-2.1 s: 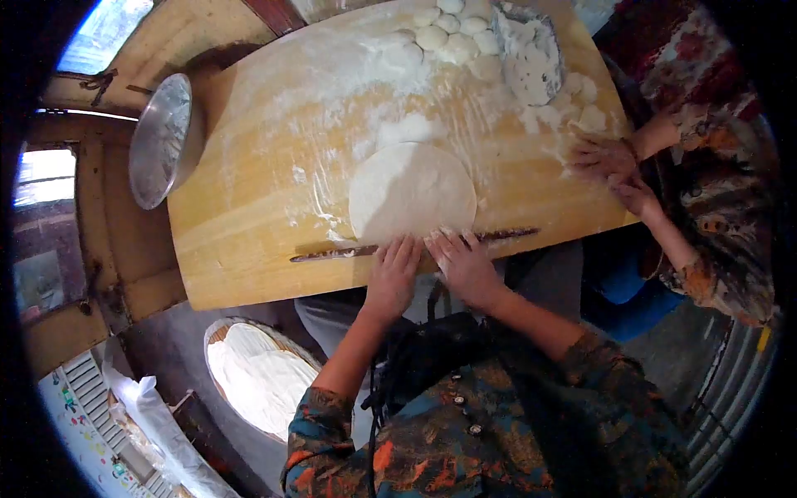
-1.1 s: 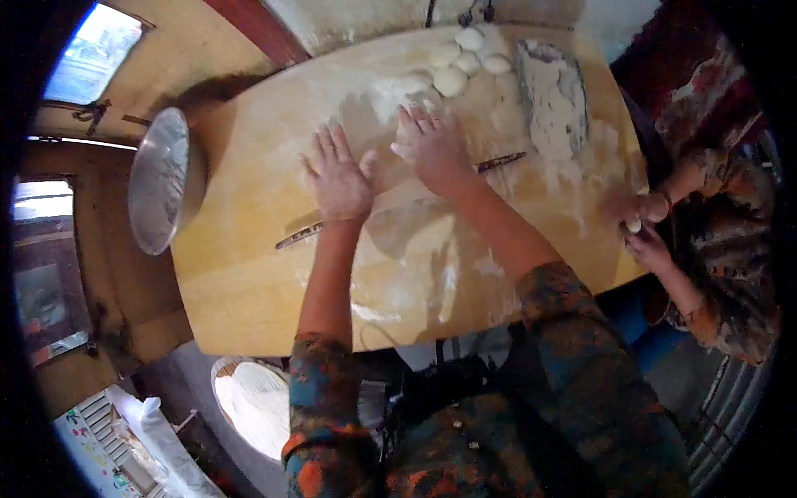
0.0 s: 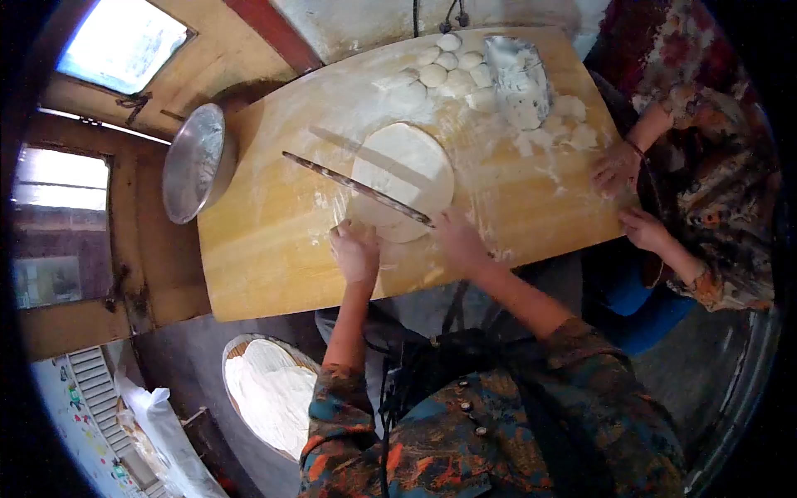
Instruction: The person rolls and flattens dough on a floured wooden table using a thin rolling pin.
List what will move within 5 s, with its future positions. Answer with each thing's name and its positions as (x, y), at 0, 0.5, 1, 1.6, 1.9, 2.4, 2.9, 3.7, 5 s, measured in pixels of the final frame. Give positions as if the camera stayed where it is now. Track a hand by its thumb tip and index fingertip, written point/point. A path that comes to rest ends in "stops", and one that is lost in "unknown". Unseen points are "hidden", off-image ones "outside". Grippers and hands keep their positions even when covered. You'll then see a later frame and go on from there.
thin dark wooden rolling pin: (389, 202) (372, 203) (373, 207) (375, 208) (384, 205) (377, 206) (377, 206) (377, 206) (383, 187)
left hand: (367, 229)/(348, 220) (398, 227)/(380, 202) (398, 227)/(377, 206) (369, 223)/(352, 217) (361, 218)/(348, 211) (373, 223)/(346, 209) (335, 263)/(314, 253) (340, 281)/(319, 269) (336, 266)/(313, 254)
right hand: (436, 237)/(432, 216) (413, 159)/(416, 128) (446, 237)/(430, 218) (404, 251)/(396, 227) (414, 258)/(413, 232) (460, 237)/(475, 200) (517, 143)/(526, 119) (510, 97)/(513, 94) (416, 218)/(414, 213)

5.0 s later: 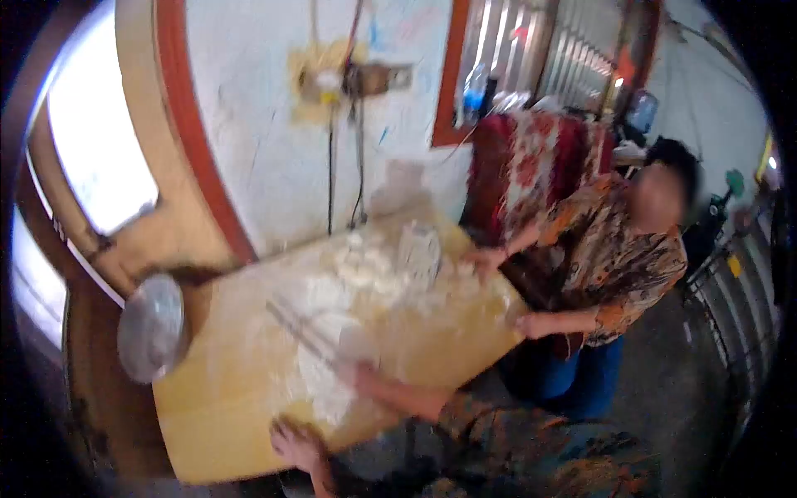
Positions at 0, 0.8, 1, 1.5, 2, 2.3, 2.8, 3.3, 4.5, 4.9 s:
thin dark wooden rolling pin: (326, 359) (349, 344) (349, 344) (353, 344) (379, 334) (387, 328) (332, 373) (334, 369) (348, 359) (362, 381)
round flat dough sheet: (336, 357) (336, 357) (336, 357) (336, 357) (336, 357) (336, 357) (342, 351) (345, 346) (342, 344) (347, 371)
left hand: (300, 425)/(278, 417) (299, 422)/(279, 415) (301, 422)/(279, 415) (311, 416)/(285, 409) (405, 384)/(388, 360) (403, 384)/(398, 360) (324, 387)/(310, 390) (328, 379)/(334, 365) (330, 361)/(330, 353) (337, 396)/(340, 385)
right hand: (357, 379)/(354, 376) (333, 390)/(324, 367) (352, 416)/(336, 395) (389, 367)/(388, 355) (406, 361)/(408, 350) (427, 357)/(425, 348) (368, 402)/(361, 389) (352, 391)/(346, 377) (366, 370)/(352, 359) (354, 385)/(347, 374)

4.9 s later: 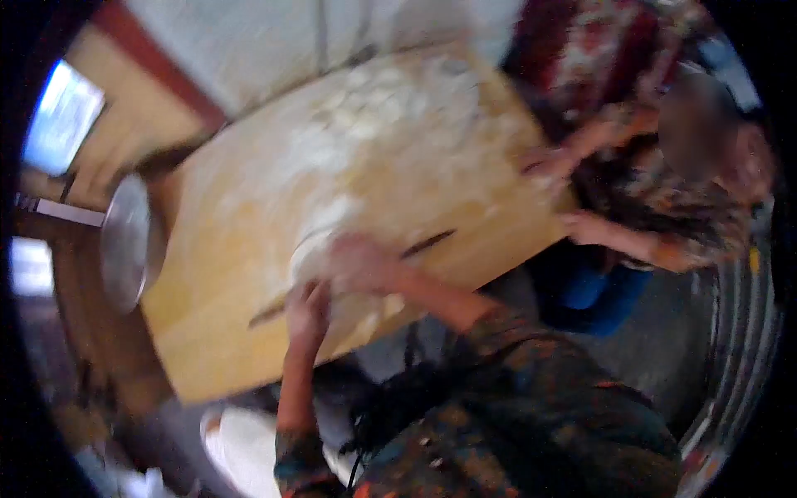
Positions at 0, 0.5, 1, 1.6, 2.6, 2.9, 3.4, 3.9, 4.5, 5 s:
thin dark wooden rolling pin: (355, 275) (354, 277) (354, 263) (330, 275) (296, 187) (328, 252) (352, 296) (323, 288) (320, 278) (342, 293)
round flat dough sheet: (336, 261) (343, 262) (344, 248) (322, 265) (295, 187) (313, 228) (324, 253) (325, 251) (325, 248) (324, 258)
left hand: (324, 296)/(327, 282) (324, 304)/(324, 289) (298, 281)/(290, 261) (315, 309)/(303, 285) (257, 226)/(243, 214) (288, 291)/(274, 273) (289, 324)/(269, 312) (309, 298)/(301, 304) (324, 285)/(321, 274) (333, 306)/(337, 292)
right hand: (346, 280)/(338, 264) (344, 305)/(334, 282) (352, 275)/(339, 262) (349, 287)/(339, 251) (348, 179)/(343, 159) (385, 237)/(375, 217) (408, 289)/(394, 279) (370, 303)/(361, 289) (354, 304)/(344, 287) (352, 297)/(337, 272)

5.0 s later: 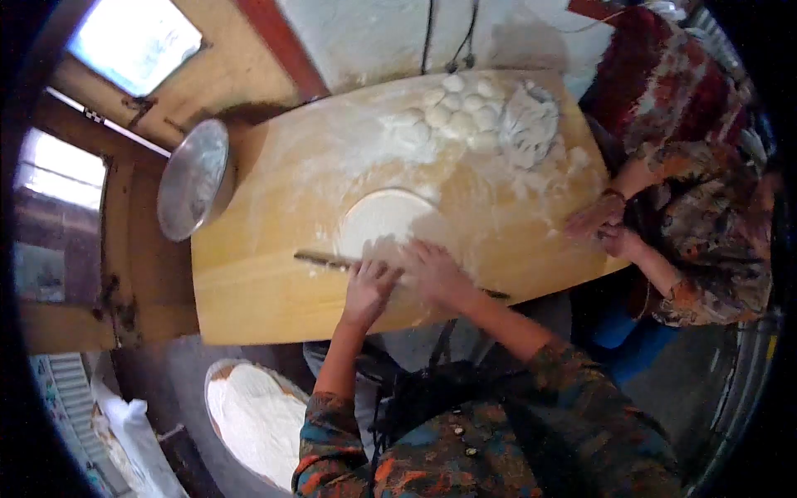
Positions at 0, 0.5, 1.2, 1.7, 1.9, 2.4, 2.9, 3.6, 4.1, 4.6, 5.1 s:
thin dark wooden rolling pin: (401, 274) (386, 273) (397, 275) (407, 230) (409, 225) (411, 219) (416, 279) (410, 263) (396, 222) (373, 161) (388, 215)
round flat dough sheet: (396, 237) (395, 232) (399, 232) (394, 212) (390, 209) (398, 212) (404, 257) (404, 250) (394, 220) (373, 164) (383, 203)
left hand: (389, 284)/(396, 273) (385, 276)/(387, 259) (337, 219)/(324, 200) (358, 254)/(352, 228) (372, 296)/(329, 273) (391, 243)/(381, 212) (395, 296)/(394, 273) (379, 271)/(362, 243) (376, 219)/(355, 189) (319, 181)/(310, 168) (326, 249)/(317, 229)
right hand: (409, 281)/(401, 253) (397, 214)/(395, 187) (411, 295)/(408, 260) (419, 253)/(415, 228) (424, 237)/(420, 221) (438, 227)/(432, 219) (427, 290)/(423, 259) (412, 267)/(413, 231) (409, 212)/(407, 179) (415, 153)/(415, 131) (448, 211)/(446, 188)

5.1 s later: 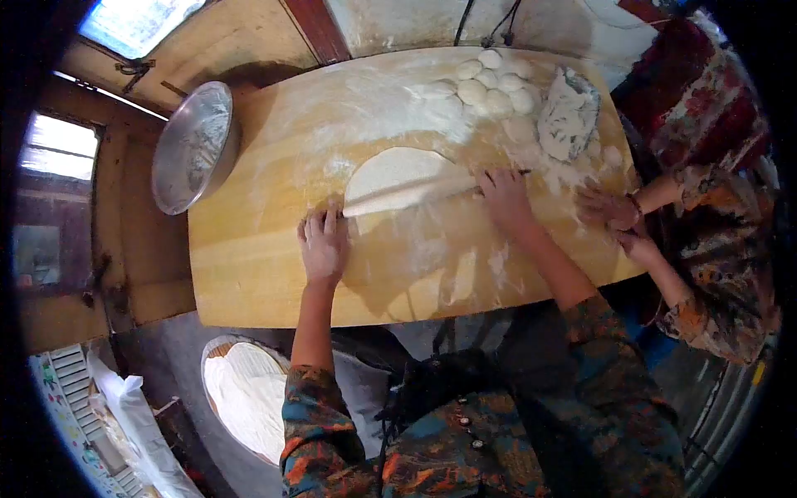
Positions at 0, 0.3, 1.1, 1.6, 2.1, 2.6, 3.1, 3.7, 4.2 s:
thin dark wooden rolling pin: (415, 195) (433, 261) (408, 255) (410, 250) (402, 247) (403, 249) (407, 250) (402, 248) (391, 264)
round flat dough sheet: (408, 182) (418, 210) stops
clear plastic bag of flour: (568, 116) (568, 116) (568, 116) (568, 116) (564, 114) (591, 116) (592, 127) (582, 86) (583, 88)
left hand: (342, 229)/(333, 206) (355, 293)/(349, 270) (393, 260)/(387, 260) (413, 259)/(412, 234) (411, 262)/(407, 239) (411, 260)/(407, 239) (411, 261)/(407, 239) (409, 262)/(407, 239) (398, 275)/(390, 260)
right hand: (480, 197)/(480, 171) (496, 267)/(487, 244) (453, 291)/(445, 269) (453, 200)/(451, 168) (582, 113)/(585, 122) (602, 142)/(608, 141) (597, 157)/(605, 152) (592, 94)/(584, 92) (542, 148)/(543, 137)

